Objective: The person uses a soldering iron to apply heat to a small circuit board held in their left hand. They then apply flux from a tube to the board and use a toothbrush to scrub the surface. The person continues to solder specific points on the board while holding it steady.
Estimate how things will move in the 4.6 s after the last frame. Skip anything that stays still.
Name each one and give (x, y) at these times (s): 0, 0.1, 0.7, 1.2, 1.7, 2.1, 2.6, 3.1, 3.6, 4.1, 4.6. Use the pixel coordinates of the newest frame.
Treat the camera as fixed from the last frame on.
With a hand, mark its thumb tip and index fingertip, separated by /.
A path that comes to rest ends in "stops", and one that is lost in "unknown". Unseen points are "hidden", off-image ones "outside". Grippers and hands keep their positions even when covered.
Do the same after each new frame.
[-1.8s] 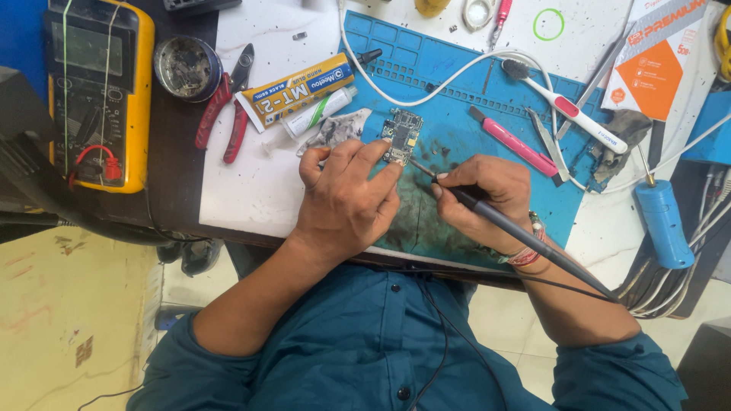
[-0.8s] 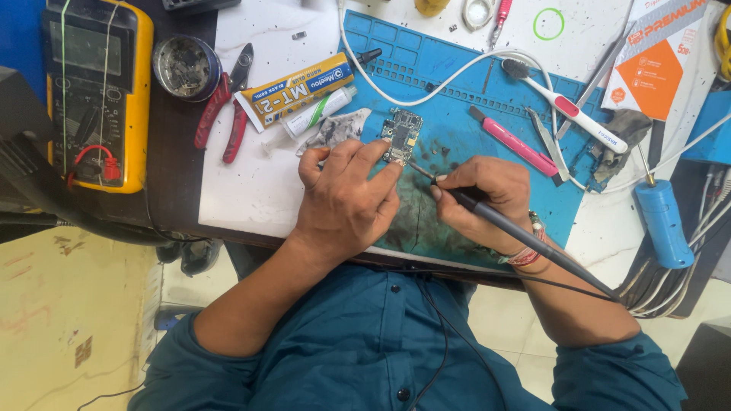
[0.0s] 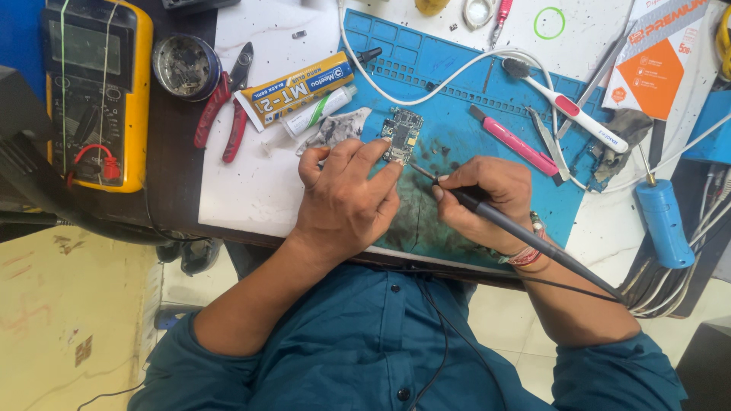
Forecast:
black soldering iron: (514, 228) (514, 229) (515, 227) (514, 228) (514, 226) (514, 224) (514, 224) (516, 224) (541, 208) (557, 205) (536, 202)
small circuit board: (401, 137) (401, 137) (401, 137) (401, 137) (401, 137) (401, 137) (401, 137) (401, 137) (401, 137) (414, 145) (392, 164)
left hand: (392, 186)/(396, 163) (393, 186)/(396, 163) (393, 185)/(397, 165) (393, 185)/(398, 163) (393, 185)/(396, 164) (392, 186)/(397, 163) (393, 185)/(396, 164) (394, 186)/(397, 163) (401, 187)/(403, 149) (396, 182)/(434, 131) (404, 194)/(386, 157)
right hand: (440, 192)/(448, 184) (440, 192)/(448, 184) (440, 190)/(449, 183) (441, 192)/(448, 183) (440, 189)/(448, 182) (441, 187)/(449, 181) (440, 188)/(448, 182) (443, 190)/(452, 183) (484, 162)/(495, 156) (505, 149)/(517, 146) (467, 158)/(477, 147)

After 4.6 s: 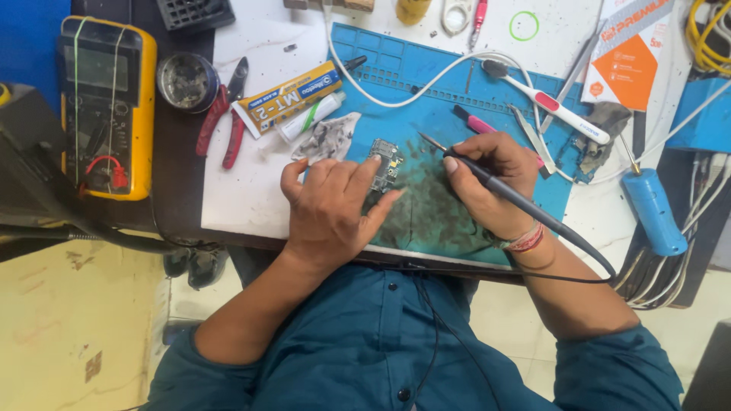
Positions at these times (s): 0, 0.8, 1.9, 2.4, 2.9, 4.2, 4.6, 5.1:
black soldering iron: (517, 200) (490, 206) (489, 206) (490, 207) (491, 208) (495, 206) (498, 208) (500, 211)
left hand: (394, 196)/(375, 161) (389, 197)/(381, 173) (391, 197)/(382, 174) (390, 197)/(381, 175) (390, 197)/(382, 175) (390, 197)/(382, 174) (394, 200)/(365, 148) (380, 212)/(366, 152)
right hand: (452, 162)/(461, 151) (410, 171)/(420, 163) (411, 174)/(418, 166) (411, 173)/(418, 165) (411, 174)/(418, 166) (414, 170)/(423, 165) (418, 174)/(429, 170) (422, 178)/(433, 174)

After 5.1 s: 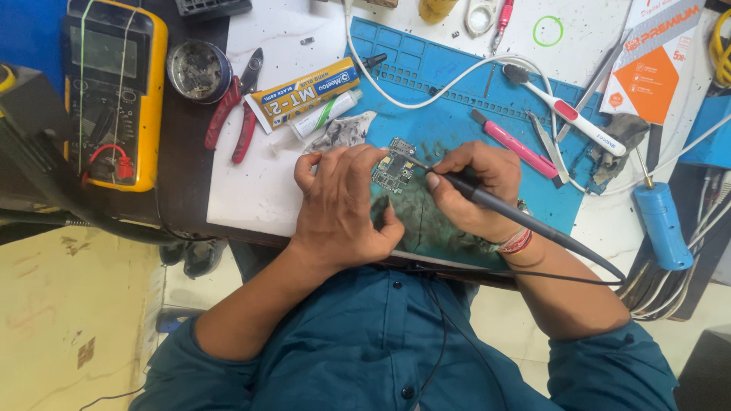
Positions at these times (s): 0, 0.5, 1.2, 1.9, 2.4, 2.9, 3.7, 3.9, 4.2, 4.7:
black soldering iron: (514, 213) (541, 193) (541, 189) (577, 161) (575, 140) (552, 165) (507, 184) (506, 187) (502, 189) (503, 192)
small circuit board: (394, 166) (396, 153) (402, 163) (397, 149) stops
white flux tube with green stripe: (322, 115) (322, 115) (322, 115) (322, 115) (320, 115) (326, 142) (386, 172) stops
left hand: (389, 210)/(379, 149) (376, 195)/(403, 139) (392, 189)/(409, 142) (369, 147)/(351, 109) (326, 127)/(308, 104) (328, 154)/(309, 130) (383, 184)/(374, 155) stops
right hand: (434, 176)/(446, 173) (491, 132)/(505, 128) (495, 125)/(511, 119) (558, 100)/(561, 79) (555, 89)/(567, 74) (529, 113)/(545, 111) (454, 159)/(480, 145) (453, 156)/(477, 143) (449, 158)/(471, 147) (447, 162)/(469, 151)

